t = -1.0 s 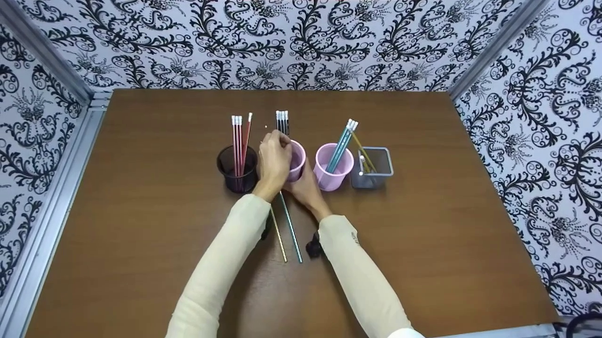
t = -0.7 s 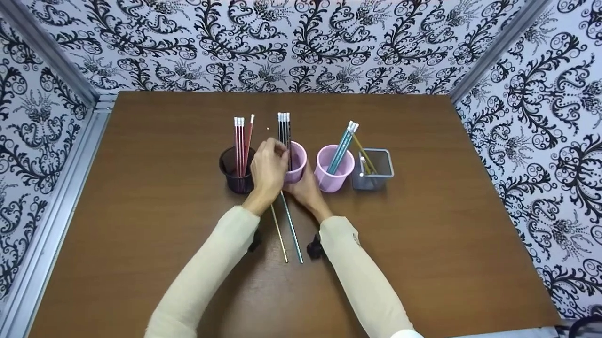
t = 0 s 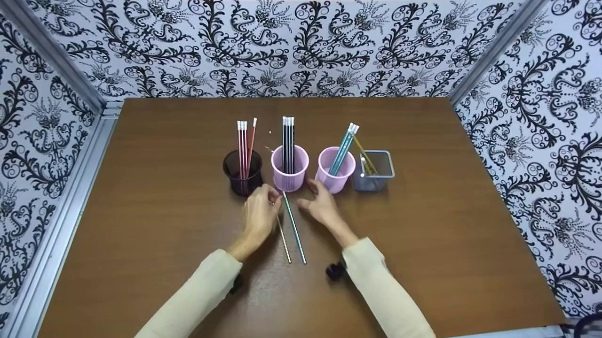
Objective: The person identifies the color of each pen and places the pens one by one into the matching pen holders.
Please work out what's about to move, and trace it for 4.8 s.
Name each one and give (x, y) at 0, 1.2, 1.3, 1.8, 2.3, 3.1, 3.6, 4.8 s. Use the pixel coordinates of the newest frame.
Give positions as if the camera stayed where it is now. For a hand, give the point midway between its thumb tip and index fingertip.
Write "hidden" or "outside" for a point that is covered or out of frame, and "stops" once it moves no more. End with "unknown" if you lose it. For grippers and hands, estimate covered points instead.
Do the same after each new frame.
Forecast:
teal pencil: (294, 228) (298, 236) (297, 237) (302, 236) (310, 185) (321, 107) (324, 142) (328, 148)
left hand: (280, 200) (290, 209) (290, 210) (302, 212) (322, 165) (322, 101) (326, 130) (324, 144)
right hand: (306, 193) (338, 171) (336, 169) (330, 168) stops

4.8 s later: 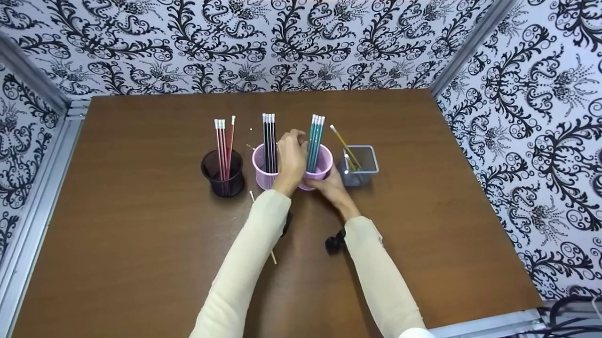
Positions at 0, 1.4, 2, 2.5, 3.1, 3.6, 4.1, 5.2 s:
yellow pencil: (273, 254) (273, 254) (273, 254) (264, 236) (262, 240) (268, 227) (308, 164) (354, 141)
left hand: (307, 140) (264, 203) (262, 211) (263, 211) (267, 213) (286, 200) (326, 143) (355, 126)
right hand: (314, 170) (320, 181) (370, 185) (367, 169) (358, 167) stops

